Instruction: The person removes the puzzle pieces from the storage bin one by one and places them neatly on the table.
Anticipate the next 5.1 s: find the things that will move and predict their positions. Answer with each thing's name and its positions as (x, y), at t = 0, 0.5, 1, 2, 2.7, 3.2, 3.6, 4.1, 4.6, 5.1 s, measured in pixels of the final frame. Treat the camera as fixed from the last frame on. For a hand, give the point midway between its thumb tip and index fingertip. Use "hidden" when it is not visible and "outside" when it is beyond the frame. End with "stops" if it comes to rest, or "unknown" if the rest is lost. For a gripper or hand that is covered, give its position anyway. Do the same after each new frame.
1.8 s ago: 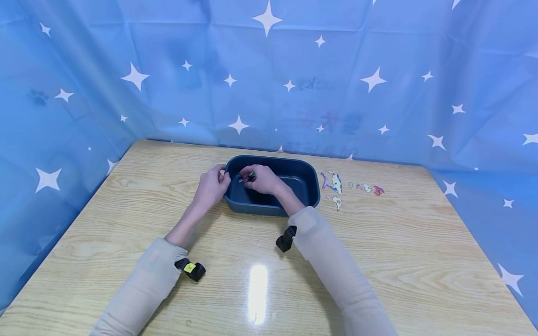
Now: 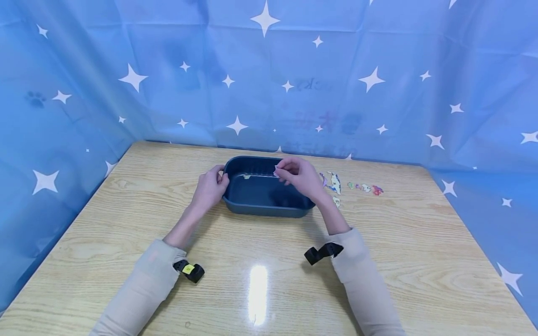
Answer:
small purple puzzle piece: (276, 174) (293, 174) (320, 177) (349, 201) stops
right hand: (282, 170) (300, 170) (326, 174) (358, 201) (358, 201) (360, 191) (348, 178) (322, 168) (290, 168) (265, 170)

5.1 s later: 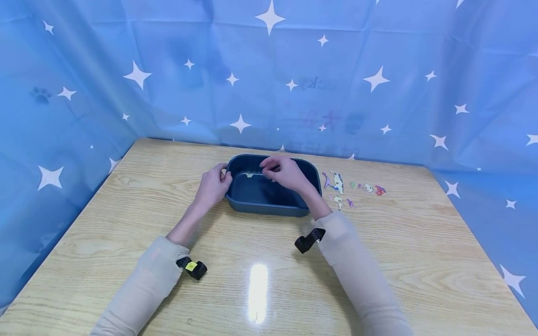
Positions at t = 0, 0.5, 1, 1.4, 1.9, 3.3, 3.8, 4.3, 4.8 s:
small pale green puzzle piece: (250, 175) (250, 175) (248, 180) (249, 181) (248, 176) (294, 169) (323, 167) (352, 184) (362, 200)
right hand: (269, 169) (256, 172) (254, 178) (255, 181) (252, 173) (303, 168) (330, 167) (359, 182) (373, 201)

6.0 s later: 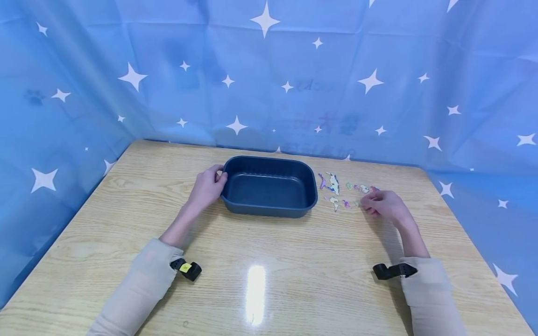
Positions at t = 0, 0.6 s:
right hand: (370, 203) (364, 187)

